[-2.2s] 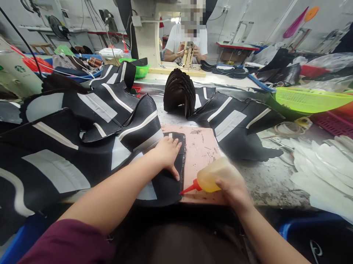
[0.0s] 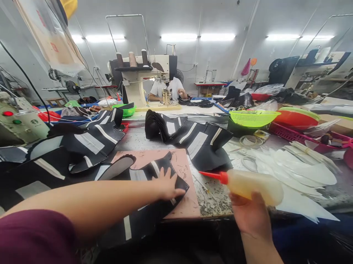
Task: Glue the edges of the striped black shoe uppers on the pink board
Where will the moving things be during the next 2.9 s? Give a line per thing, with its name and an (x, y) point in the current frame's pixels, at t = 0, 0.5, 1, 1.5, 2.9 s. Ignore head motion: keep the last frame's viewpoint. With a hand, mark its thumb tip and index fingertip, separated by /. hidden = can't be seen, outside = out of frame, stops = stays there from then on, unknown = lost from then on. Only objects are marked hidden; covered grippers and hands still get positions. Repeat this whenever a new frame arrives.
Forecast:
glue bottle with red nozzle: (249, 186) (221, 175) (202, 168) (203, 169) (212, 196)
striped black shoe upper: (141, 192) (140, 185) (137, 186) stops
left hand: (182, 192)/(175, 173) (165, 200)/(171, 190) (167, 207)/(174, 186) (167, 206)/(172, 186) (170, 213)/(172, 189)

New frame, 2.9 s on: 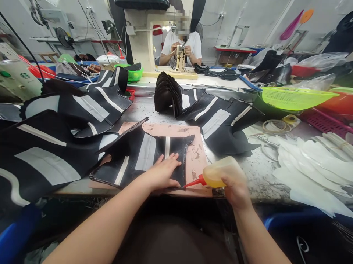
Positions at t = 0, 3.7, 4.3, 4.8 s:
glue bottle with red nozzle: (220, 175) (270, 161) stops
striped black shoe upper: (143, 160) hidden hidden (33, 86)
striped black shoe upper: (220, 123) hidden hidden (165, 130)
white half-round toe piece: hidden hidden (333, 140) (261, 146)
right hand: (222, 174)/(221, 167) (350, 159)/(352, 160) (331, 137)/(329, 140) (282, 148)/(282, 149)

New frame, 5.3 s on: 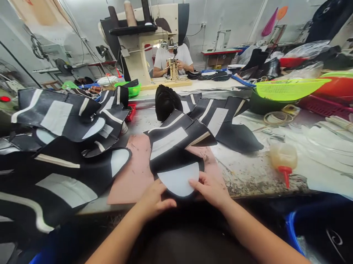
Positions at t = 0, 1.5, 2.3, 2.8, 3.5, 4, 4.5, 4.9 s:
glue bottle with red nozzle: (283, 159) (283, 159) (283, 159) (252, 146) (210, 128) (201, 126) (205, 135) (209, 139)
striped black shoe upper: (175, 149) (173, 148) (156, 165) (160, 165) (161, 163) stops
white half-round toe piece: (179, 180) (177, 190) (144, 199) (154, 195) (152, 194) (153, 194) stops
left hand: (178, 198)/(180, 185) (160, 194)/(166, 189) (177, 176)/(179, 161) (185, 176)/(183, 153) (180, 183)/(182, 150) (181, 182)/(183, 151) (182, 183)/(183, 150) (181, 185)/(183, 150)
right hand: (187, 181)/(186, 180) (190, 201)/(183, 177) (159, 212)/(159, 189) unknown

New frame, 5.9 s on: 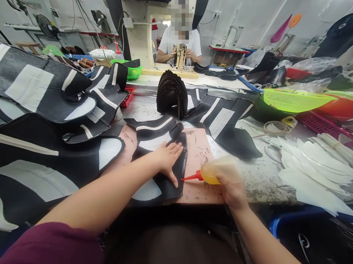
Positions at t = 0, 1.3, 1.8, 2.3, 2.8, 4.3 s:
glue bottle with red nozzle: (217, 172) (283, 161) (237, 141) (235, 140) (232, 142) (239, 169)
white half-round toe piece: (148, 191) (122, 136) (114, 139) (113, 140) (114, 140) (118, 140)
left hand: (177, 185)/(183, 148) (192, 167)/(185, 160) (190, 187)/(190, 157) (189, 187)/(190, 158) (191, 188)/(189, 158) (188, 189)/(190, 158)
right hand: (216, 177)/(215, 169) (263, 160)/(259, 151) (219, 143)/(225, 141) (219, 143)/(225, 140) (218, 143)/(221, 140) (235, 171)/(231, 162)

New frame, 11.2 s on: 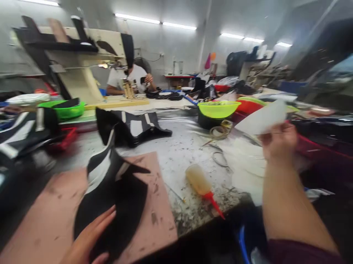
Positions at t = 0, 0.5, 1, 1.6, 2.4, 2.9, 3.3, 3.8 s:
striped black shoe upper: (110, 192) (100, 200) (105, 194) (106, 193) (105, 199) (104, 219) (116, 208) (120, 210)
white half-round toe piece: (265, 119) outside (107, 252) (109, 252) (111, 258) outside (100, 259) (119, 251)
left hand: (103, 251)/(110, 223) outside/(96, 256) (88, 246)/(78, 252) (90, 242)/(78, 252) outside/(100, 250) (117, 243)/(134, 210) (138, 230)/(145, 205) (139, 237)/(152, 186)
right hand: (268, 126)/(270, 127) outside/(127, 246) (129, 225)/(136, 230) (130, 227)/(136, 234) (130, 261)/(132, 214) outside outside (192, 180)/(201, 180)

